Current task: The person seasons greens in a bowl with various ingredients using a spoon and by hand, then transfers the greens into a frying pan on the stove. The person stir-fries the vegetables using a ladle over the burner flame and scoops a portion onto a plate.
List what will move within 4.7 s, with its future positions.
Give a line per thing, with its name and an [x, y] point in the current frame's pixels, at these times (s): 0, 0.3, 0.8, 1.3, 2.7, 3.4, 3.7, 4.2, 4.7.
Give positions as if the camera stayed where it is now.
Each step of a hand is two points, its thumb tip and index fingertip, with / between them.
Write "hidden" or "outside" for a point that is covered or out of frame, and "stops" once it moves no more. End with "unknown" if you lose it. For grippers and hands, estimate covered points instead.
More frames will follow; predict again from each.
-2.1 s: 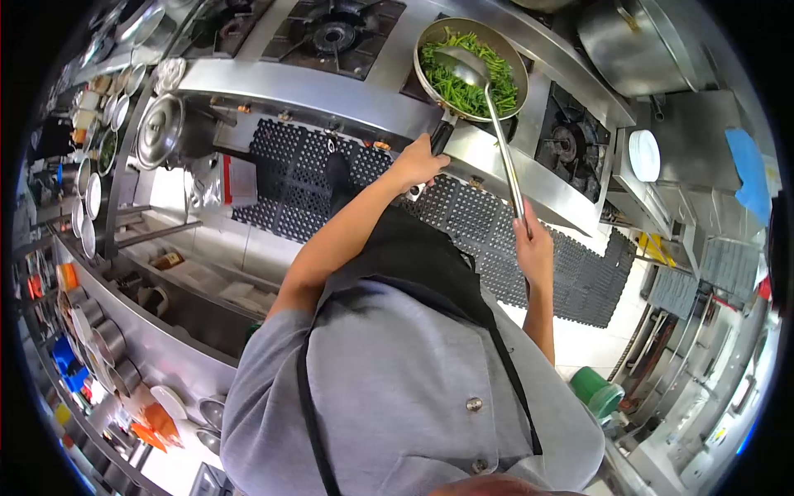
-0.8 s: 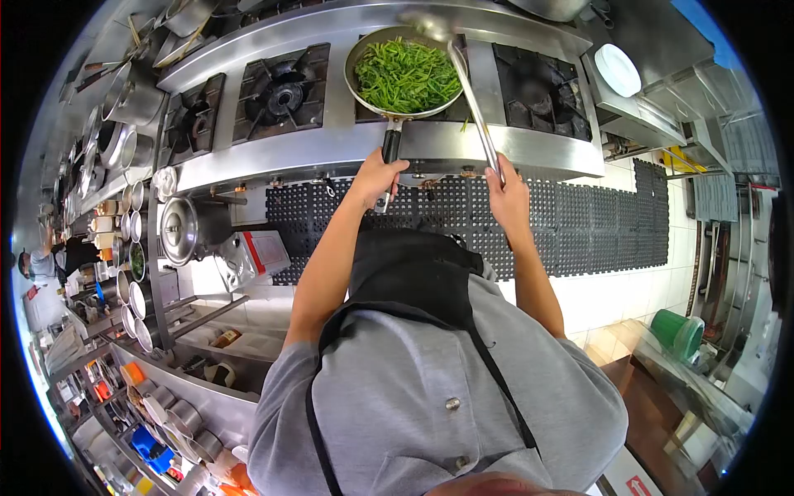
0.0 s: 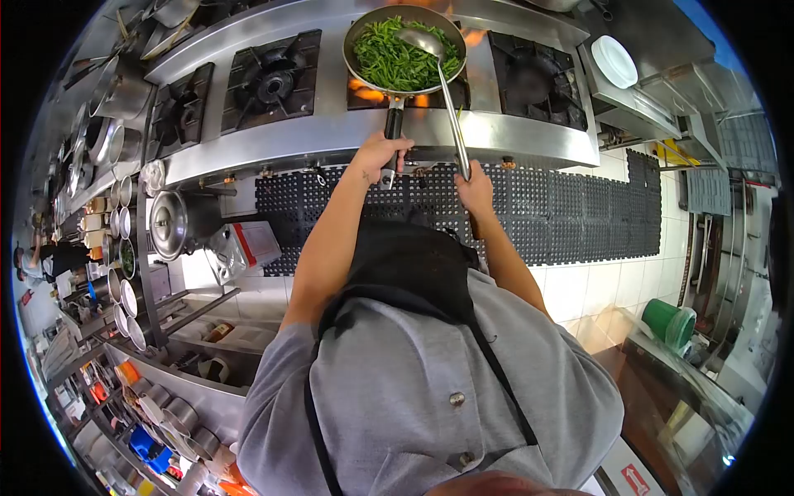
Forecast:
frying pan with black handle: [404, 52] [405, 87] [412, 82] [392, 60] [394, 76] stops
long steel ladle: [449, 105] [481, 117] [477, 116] [474, 95] [440, 131] [437, 125] [433, 122] [447, 121] [439, 87]
pile of green vegetables: [402, 56] [404, 93] [410, 82] [394, 13] [392, 76] [392, 71] [394, 71] [389, 72] [386, 80]
left hand: [412, 142]/[403, 145] [418, 189]/[409, 194] [413, 192]/[406, 201] [398, 188]/[390, 184] [400, 179]/[393, 180] stops
right hand: [457, 175]/[467, 168] [483, 178]/[487, 181] [513, 177]/[521, 181] [523, 158]/[535, 157] [479, 182]/[483, 168] [471, 180]/[475, 164] [474, 171]/[476, 156] [487, 171]/[488, 161] [464, 136]/[467, 120]

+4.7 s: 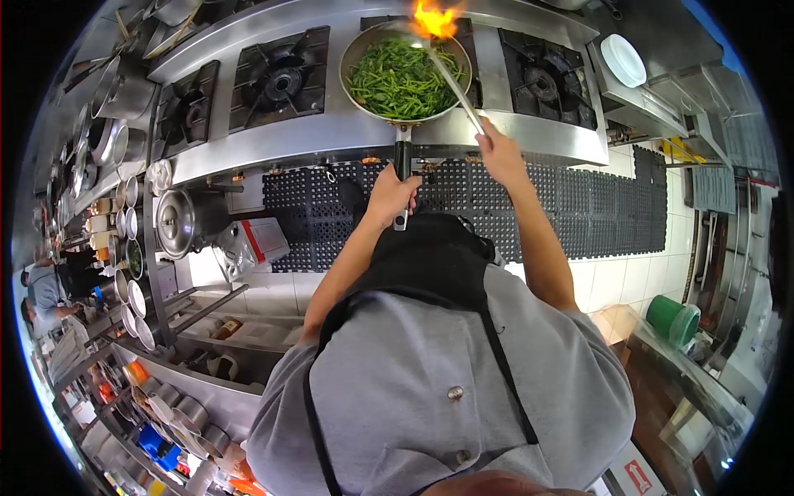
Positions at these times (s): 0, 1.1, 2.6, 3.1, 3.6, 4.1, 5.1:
frying pan with black handle: [406, 74] [409, 73] [413, 61] [420, 58] [413, 91] [412, 85] [416, 62]
long steel ladle: [454, 87] [474, 117] [487, 98] [482, 112] [482, 141] [487, 126] [462, 97]
pile of green vegetables: [401, 79] [405, 73] [416, 25] [420, 32] [410, 97] [419, 72] [415, 70]
left hand: [420, 182]/[412, 179] [422, 179]/[414, 181] [412, 180]/[406, 175] [419, 177]/[412, 175] [411, 205]/[407, 196] [407, 188]/[405, 188] [404, 170]/[401, 169]
right hand: [479, 137]/[481, 121] [515, 174]/[516, 150] [538, 162]/[535, 132] [538, 177]/[536, 148] [522, 193]/[521, 170] [522, 172]/[520, 149] [498, 145]/[496, 127]

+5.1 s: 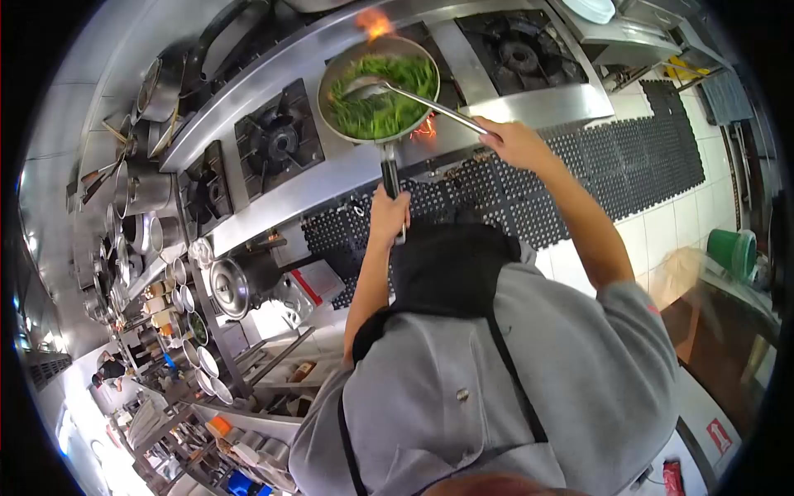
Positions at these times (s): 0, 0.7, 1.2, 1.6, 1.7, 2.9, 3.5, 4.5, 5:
frying pan with black handle: [378, 91] [378, 117] [380, 92] [383, 122] [384, 114] [381, 116] [364, 82] [385, 96] [376, 85]
long steel ladle: [434, 107] [459, 117] [441, 101] [465, 114] [469, 106] [473, 99] [465, 97] [452, 120] [431, 107]
pile of green vegetables: [381, 98] [372, 108] [384, 98] [384, 117] [392, 127] [387, 130] [361, 69] [386, 91] [381, 91]
left hand: [406, 195]/[403, 194] [407, 218]/[405, 215] [409, 208]/[405, 200] [405, 225]/[400, 219] [401, 225]/[397, 220] [409, 227]/[405, 229] [404, 181]/[399, 185] [412, 203]/[404, 200] [410, 188]/[404, 185]
right hand: [485, 141]/[478, 123] [511, 131]/[504, 112] [491, 134]/[487, 123] [514, 128]/[508, 114] [518, 132]/[511, 115] [532, 126]/[521, 108] [532, 123]/[522, 102] [508, 138]/[502, 117] [482, 144]/[479, 127]

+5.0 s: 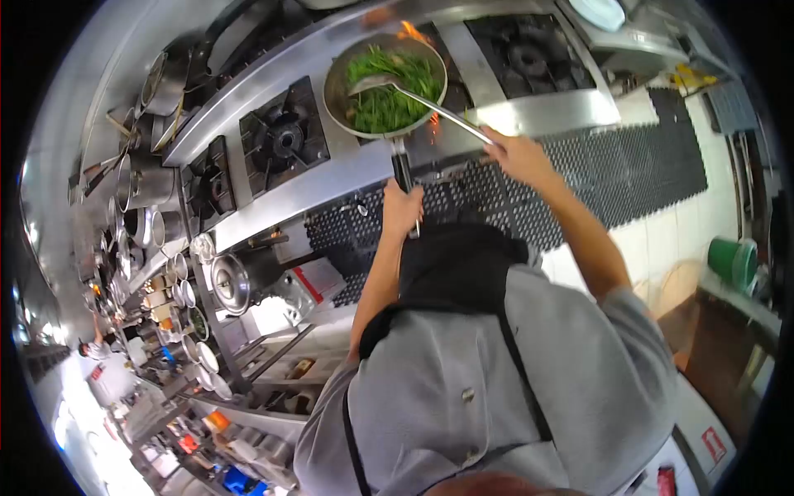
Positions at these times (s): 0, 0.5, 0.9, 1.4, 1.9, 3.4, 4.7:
frying pan with black handle: [385, 86] [390, 105] [390, 83] [390, 113] [391, 93] [387, 95] [359, 87]
long steel ladle: [439, 110] [474, 108] [444, 104] [478, 112] [458, 110] [455, 102] [433, 79]
pile of green vegetables: [390, 92] [393, 121] [397, 90] [393, 125] [390, 91] [389, 104] [343, 46]
left hand: [416, 190]/[410, 187] [405, 218]/[400, 214] [409, 188]/[403, 189] [408, 214]/[403, 212] [412, 204]/[402, 201] [413, 199]/[403, 190] [413, 201]/[400, 194]
right hand: [490, 149]/[487, 131] [519, 144]/[513, 125] [497, 136]/[494, 119] [531, 138]/[523, 120] [516, 134]/[508, 117] [501, 134]/[499, 121] [495, 116]/[489, 89]

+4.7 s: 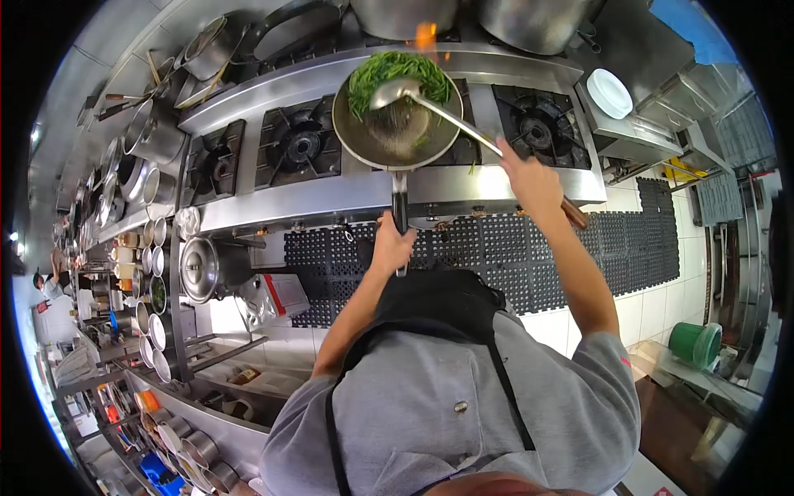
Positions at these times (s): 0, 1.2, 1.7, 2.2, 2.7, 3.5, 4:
frying pan with black handle: [398, 114] [404, 135] stops
long steel ladle: [463, 125] [456, 159] [456, 183] [449, 168] [459, 196] [455, 157] [459, 144]
pile of green vegetables: [397, 74] [406, 140] [406, 135] [408, 139] [404, 130] [401, 143] [397, 145]
right hand: [506, 169]/[505, 146] [485, 200]/[487, 181] [492, 217]/[491, 197] [475, 211]/[480, 192] [494, 242]/[493, 221] [487, 198]/[487, 180] [488, 189]/[490, 172]

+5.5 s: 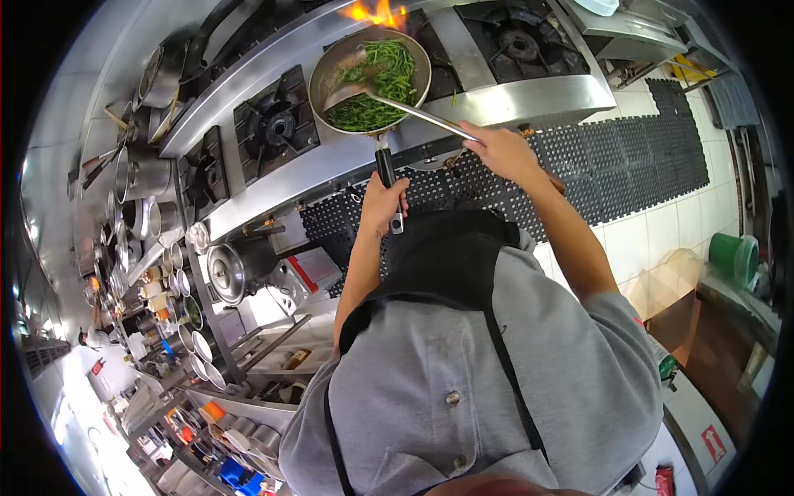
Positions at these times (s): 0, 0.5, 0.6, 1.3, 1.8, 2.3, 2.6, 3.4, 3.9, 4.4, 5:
frying pan with black handle: [371, 82] [371, 82] [371, 82] [369, 109] [361, 78] [354, 70] [365, 63] [369, 63] [369, 63] [362, 76] [362, 76]
long steel ladle: [419, 114] [432, 86] [407, 102] [469, 120] [449, 98] [432, 99] [425, 105] [464, 50] [466, 66] [461, 93] [431, 70]
pile of green vegetables: [376, 87] [375, 94] [375, 94] [372, 106] [361, 78] [354, 70] [355, 60] [363, 69] [363, 69] [344, 94] [349, 56]
left hand: [408, 181]/[394, 181] [404, 180]/[395, 179] [406, 179]/[399, 176] [393, 206]/[389, 213] [395, 175]/[391, 176] [396, 150]/[394, 160] [401, 158]/[395, 162] [372, 183]/[392, 184] [377, 168]/[396, 174] [389, 172]/[384, 186] [408, 187]/[402, 191]
right hand: [471, 142]/[466, 121] [458, 121]/[458, 105] [451, 133]/[447, 116] [543, 137]/[526, 116] [507, 122]/[496, 98] [488, 132]/[479, 104] [485, 146]/[477, 119] [479, 121]/[488, 109] [489, 134]/[499, 122] [518, 110]/[512, 103] [493, 117]/[495, 96]

